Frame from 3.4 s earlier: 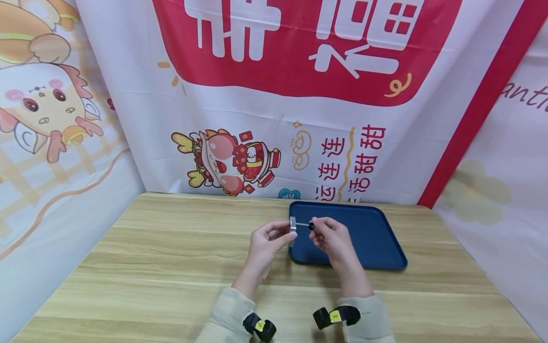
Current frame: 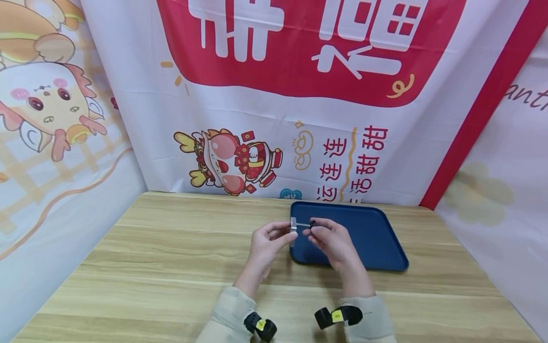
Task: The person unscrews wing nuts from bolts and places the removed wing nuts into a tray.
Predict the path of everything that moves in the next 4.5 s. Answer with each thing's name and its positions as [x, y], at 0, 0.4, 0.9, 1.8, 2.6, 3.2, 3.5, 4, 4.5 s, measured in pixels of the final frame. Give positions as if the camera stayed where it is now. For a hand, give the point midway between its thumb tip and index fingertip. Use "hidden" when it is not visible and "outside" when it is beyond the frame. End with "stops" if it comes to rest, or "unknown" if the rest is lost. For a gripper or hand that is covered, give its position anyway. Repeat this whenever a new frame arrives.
black wing nut: [313, 225] [318, 222] [330, 226] [346, 243] hidden hidden hidden [348, 245] [348, 245]
silver metal bracket with bolt: [294, 226] [293, 225] [291, 226] [291, 229] [294, 228] [304, 235] [303, 245] [309, 263] [309, 274]
left hand: [289, 227] [289, 227] [287, 228] [287, 229] [290, 228] [300, 234] [300, 242] [301, 257] [301, 267]
right hand: [307, 222] [312, 224] [326, 229] [345, 247] [318, 229] [305, 235] [305, 242] [307, 257] [304, 267]

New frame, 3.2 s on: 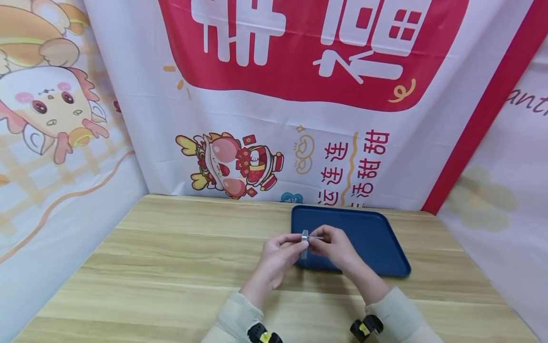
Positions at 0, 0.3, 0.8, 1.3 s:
silver metal bracket with bolt: [305, 239] [304, 250] [310, 268] [310, 280]
left hand: [300, 238] [301, 247] [302, 261] [301, 272]
right hand: [306, 239] [306, 247] [308, 261] [305, 272]

